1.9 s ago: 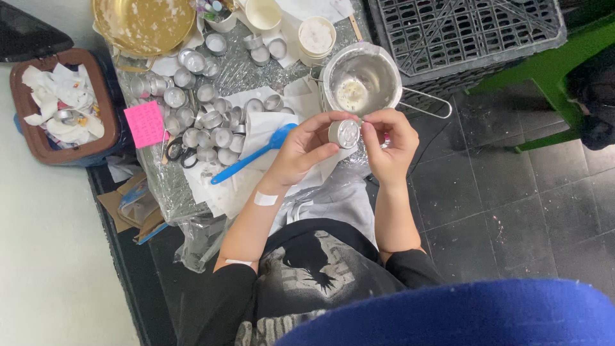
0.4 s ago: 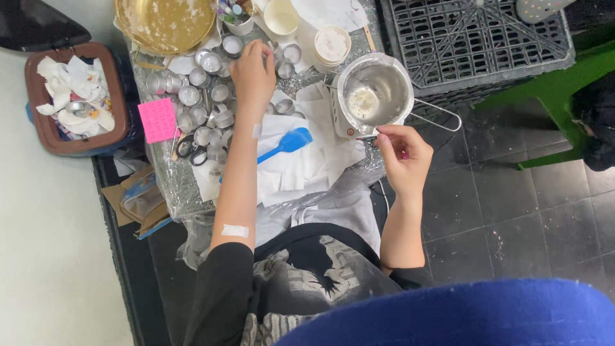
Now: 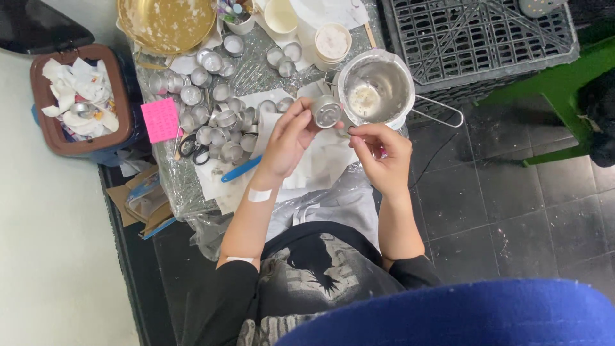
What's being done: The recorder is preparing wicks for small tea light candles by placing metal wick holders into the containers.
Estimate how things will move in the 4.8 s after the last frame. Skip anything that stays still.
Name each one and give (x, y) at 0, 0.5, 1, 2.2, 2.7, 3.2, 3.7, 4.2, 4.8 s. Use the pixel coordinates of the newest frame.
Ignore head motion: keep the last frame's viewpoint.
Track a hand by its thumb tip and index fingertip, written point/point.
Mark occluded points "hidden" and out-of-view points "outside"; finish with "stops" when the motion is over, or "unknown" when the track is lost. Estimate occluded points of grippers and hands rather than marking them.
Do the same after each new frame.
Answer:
aluminium tea light cup: (327, 112) (336, 120) (361, 98) (339, 103) (338, 117) (339, 120) (337, 119) (339, 120) (340, 129)
wick with metal holder: (345, 133) (353, 129) (365, 114) hidden hidden (376, 129) (362, 129) stops
left hand: (307, 113)/(324, 109) (318, 122)/(333, 120) (358, 115)/(358, 114) (319, 105)/(328, 89) (318, 108)/(346, 97) (320, 110)/(351, 105) (317, 109)/(352, 108) (321, 109)/(357, 113) (327, 115)/(357, 115)
right hand: (354, 137)/(355, 132) (357, 132)/(364, 129) (368, 116)/(373, 114) (388, 104)/(387, 94) (388, 112)/(382, 94) (382, 129)/(383, 119) (371, 134)/(372, 129) (361, 137)/(374, 128) (362, 133)/(371, 128)

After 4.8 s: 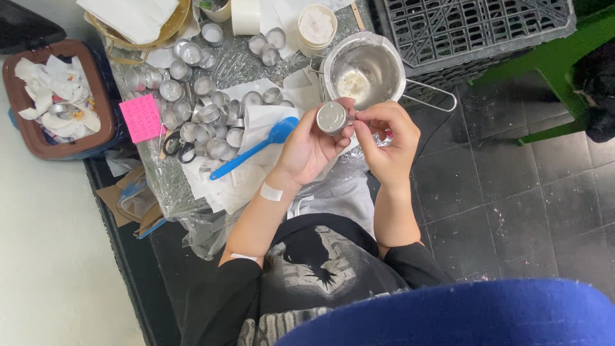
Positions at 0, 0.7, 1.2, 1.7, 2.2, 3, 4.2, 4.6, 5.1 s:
aluminium tea light cup: (332, 117) (329, 115) (318, 119) (316, 123) (323, 125) (319, 129) (320, 125) (321, 126) (326, 140)
left hand: (317, 102)/(349, 101) (314, 100)/(337, 98) (315, 109)/(323, 101) (316, 117)/(318, 107) (326, 118)/(327, 110) (326, 118)/(325, 115) (320, 112)/(324, 113) (320, 111)/(325, 112) (316, 116)/(329, 125)
right hand: (355, 120)/(364, 115) (346, 123)/(349, 119) (338, 131)/(342, 127) (334, 134)/(338, 130) (342, 133)/(345, 131) (336, 134)/(341, 131) (335, 135)/(338, 132) (333, 141)/(335, 138) (339, 135)/(342, 132)

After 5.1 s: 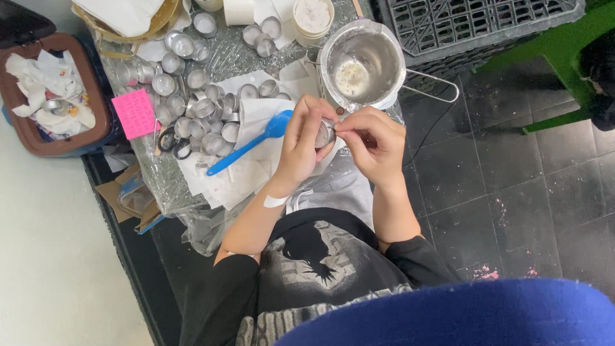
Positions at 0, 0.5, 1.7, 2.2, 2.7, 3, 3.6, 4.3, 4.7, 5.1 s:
blue silicone spatula: (251, 144) (251, 144) (251, 144) (251, 144) (251, 144) (251, 144) (251, 144) (251, 144) (256, 138) (264, 146)
aluminium tea light cup: (324, 134) (325, 129) (338, 108) (360, 69) (336, 87) (333, 104) hidden hidden hidden hidden
wick with metal holder: hidden hidden (349, 116) hidden hidden hidden hidden hidden (291, 110) (253, 110)
left hand: (313, 109)/(327, 118) (320, 109)/(329, 118) (333, 99)/(335, 95) (361, 65)/(361, 57) (321, 80)/(340, 65) (325, 121)/(342, 88) (281, 82)/(261, 52) (280, 47)/(270, 23) (282, 72)/(262, 37) (256, 70)/(248, 53)
right hand: (338, 128)/(341, 125) (338, 137)/(339, 133) (355, 117)/(358, 116) (367, 97)/(368, 93) (370, 68)/(382, 69) (375, 68)/(379, 61) (379, 57)/(377, 48) (295, 136)/(296, 127) (285, 127)/(294, 105) (298, 140)/(302, 132)

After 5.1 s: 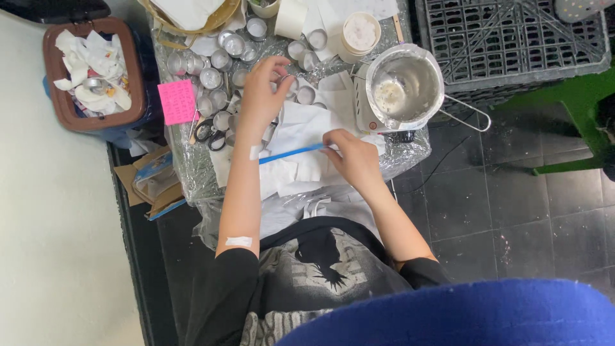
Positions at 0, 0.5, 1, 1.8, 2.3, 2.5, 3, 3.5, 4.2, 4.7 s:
blue silicone spatula: (296, 151) (271, 140) (186, 145) (199, 141) stops
aluminium tea light cup: (283, 74) (202, 142) (168, 146) (264, 128) hidden hidden hidden (322, 112) stops
wick with metal holder: (283, 116) (229, 106) (166, 95) hidden hidden hidden hidden hidden hidden hidden
white paper towel: (306, 130) (306, 130) (306, 130) (310, 138) (314, 126) (318, 129) (304, 145) (324, 151) (324, 144) (327, 139)
left hand: (293, 80)/(289, 63) (194, 137)/(188, 129) (159, 143)/(155, 139) (274, 130)/(263, 107) (323, 143)/(321, 128) (326, 150)/(322, 129) (313, 157)/(316, 141) (319, 152)/(308, 126) (311, 63)/(295, 41) (318, 56)/(306, 24)
right hand: (322, 151)/(327, 144) (309, 120)/(314, 107) (166, 111)/(157, 86) (332, 126)/(337, 116) (326, 148)/(327, 123) (331, 143)/(326, 126) (319, 158)/(316, 144) (330, 156)/(333, 147) (329, 154)/(338, 133) (329, 154)/(336, 143)

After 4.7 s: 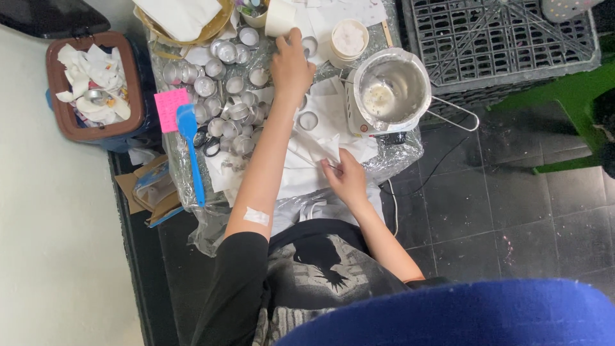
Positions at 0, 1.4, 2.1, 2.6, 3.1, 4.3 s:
white paper towel: (317, 147) (348, 168) (342, 164) (347, 159) stops
cream paper cup: (281, 18) (281, 18) (306, 5) (310, 11) stops
left hand: (310, 66)/(297, 36) (273, 108)/(257, 84) (299, 33)/(307, 8) (277, 154)/(256, 113) (291, 135)/(279, 112) (307, 140)/(298, 96)
right hand: (322, 161)/(329, 150) (366, 165)/(362, 157) (359, 165)/(355, 157) (359, 160)/(356, 150) stops

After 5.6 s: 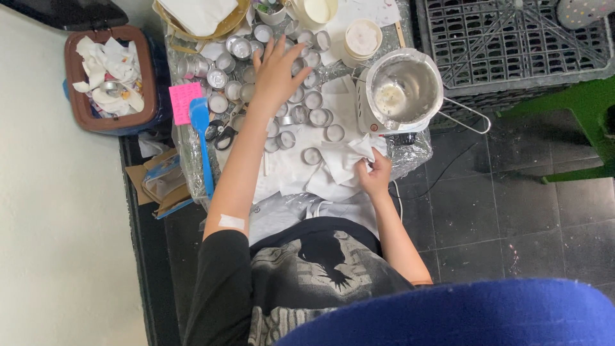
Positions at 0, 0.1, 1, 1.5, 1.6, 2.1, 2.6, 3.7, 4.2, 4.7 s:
white paper towel: (349, 158) (349, 156) (357, 163) (368, 165) (366, 163) (364, 163) stops
left hand: (310, 72)/(303, 42) (310, 92)/(306, 63) (316, 77)/(310, 49) (314, 139)/(310, 105) (313, 129)/(309, 98) (318, 108)/(313, 85) (317, 29)/(302, 2) (278, 127)/(276, 113) (270, 99)/(266, 99) (317, 45)/(309, 27)
right hand: (361, 159)/(358, 149) (361, 158)/(358, 147) (375, 157)/(373, 145) (390, 160)/(380, 146) (388, 159)/(379, 144) (388, 159)/(380, 146) (386, 159)/(380, 146) stops

